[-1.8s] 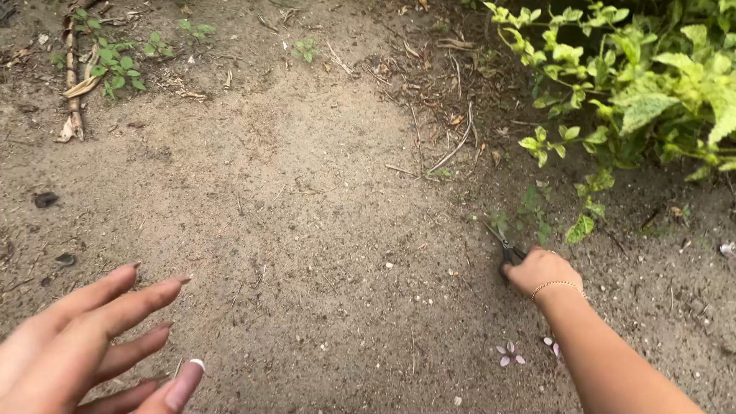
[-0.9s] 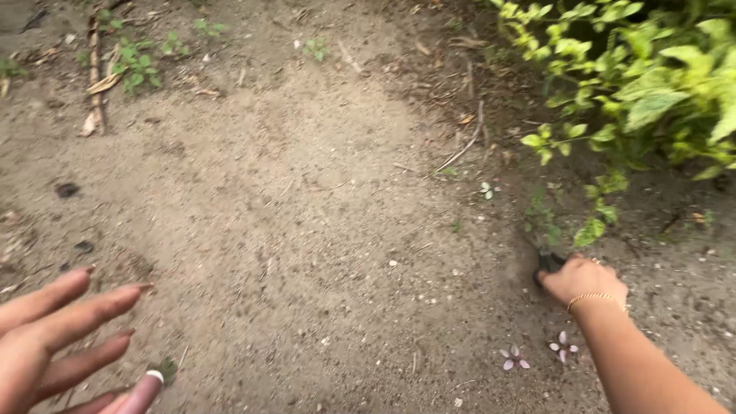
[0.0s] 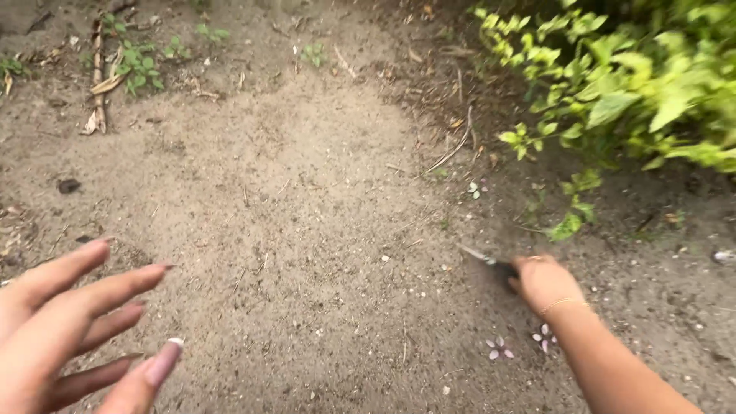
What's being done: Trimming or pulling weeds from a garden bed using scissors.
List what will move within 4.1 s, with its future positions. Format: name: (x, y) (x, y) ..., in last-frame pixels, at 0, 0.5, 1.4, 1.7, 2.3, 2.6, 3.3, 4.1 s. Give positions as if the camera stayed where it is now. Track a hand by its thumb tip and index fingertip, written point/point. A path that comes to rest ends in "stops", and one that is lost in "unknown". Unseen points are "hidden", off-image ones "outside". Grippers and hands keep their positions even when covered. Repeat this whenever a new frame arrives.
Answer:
black-handled scissors: (495, 266) (425, 266) (357, 258) (269, 326) (237, 337) (246, 339) (293, 329) (312, 318)
left hand: (164, 349)/(134, 272) (203, 367)/(184, 291) (246, 300)/(256, 320) (291, 321)/(309, 321) (232, 317)/(269, 328) (238, 314)/(279, 326) (295, 299)/(324, 290) (263, 330)/(231, 255)
right hand: (513, 284)/(521, 273) (458, 271)/(457, 262) (379, 288)/(380, 291) (308, 380)/(306, 352) (300, 385)/(318, 330) (336, 407)/(248, 360) (305, 399)/(319, 360) (315, 353)/(324, 353)

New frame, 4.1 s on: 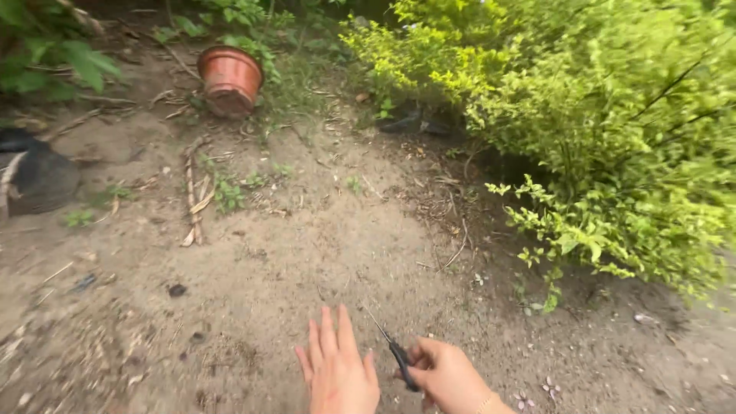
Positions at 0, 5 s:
black-handled scissors: (394, 348) (482, 362)
left hand: (371, 358)/(338, 306) (404, 349)/(401, 340)
right hand: (404, 373)/(408, 373) (498, 381)/(506, 378)

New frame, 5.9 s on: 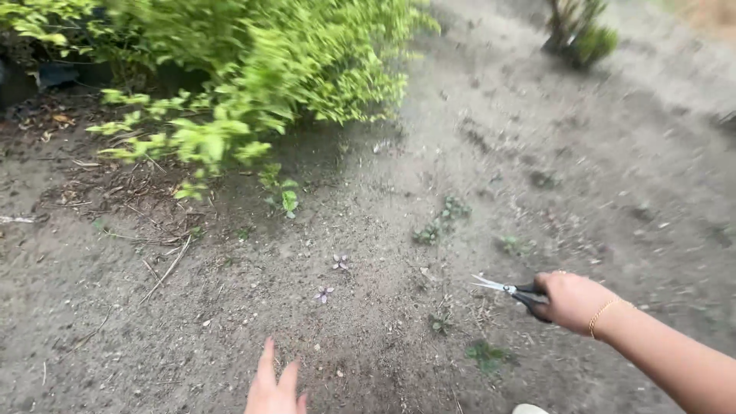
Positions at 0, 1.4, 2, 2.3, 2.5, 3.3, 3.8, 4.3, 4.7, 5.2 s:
black-handled scissors: (517, 292) (469, 340) (474, 343) (466, 313) (446, 296) (436, 303) (430, 307) (421, 318) (448, 303) (431, 301)
left hand: (299, 395)/(293, 356) (414, 288)/(404, 277) (428, 291)/(412, 283) (418, 278)/(407, 273) (420, 280)/(407, 276) (414, 275)/(400, 272) (416, 275)/(400, 271) (412, 274)/(399, 270) stops
right hand: (536, 309)/(539, 296) (489, 342)/(480, 332) (495, 344)/(483, 336) (489, 318)/(475, 307) (466, 304)/(461, 289) (451, 309)/(446, 294) (444, 317)/(442, 304) (440, 314)/(432, 308) (463, 308)/(460, 300) (448, 302)/(446, 296)

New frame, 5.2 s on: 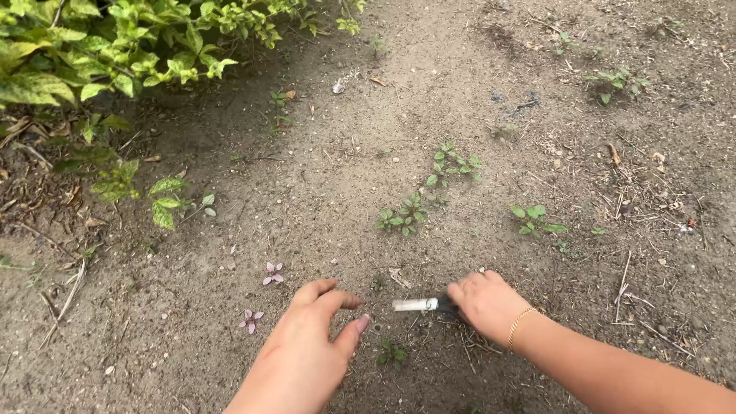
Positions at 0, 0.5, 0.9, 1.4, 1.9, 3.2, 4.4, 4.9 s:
black-handled scissors: (438, 304) (418, 248) (395, 265) (440, 244) (419, 255) (461, 223) (542, 263) (521, 262)
left hand: (362, 323)/(352, 306) (354, 348)/(348, 320) (360, 347)/(346, 323) (363, 341)/(355, 321) (365, 341)/(356, 320) (349, 352)/(343, 333) (366, 344)/(354, 323) unknown
right hand: (462, 308)/(460, 295) (434, 262)/(440, 247) (418, 260)/(417, 255) (454, 263)/(459, 240) (439, 253)/(440, 248) (476, 229)/(480, 225) (550, 286)/(566, 276) (546, 268)/(545, 267)

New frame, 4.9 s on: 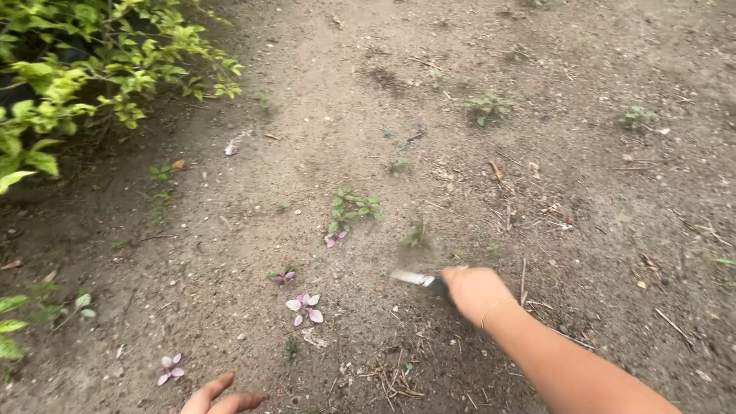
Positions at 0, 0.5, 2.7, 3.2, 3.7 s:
black-handled scissors: (435, 283) (495, 285) (461, 272) (419, 319) (343, 300)
right hand: (457, 284)/(457, 283) (501, 304)/(517, 294) (484, 281)/(486, 278) (438, 343)/(439, 317) (368, 318)/(371, 301)

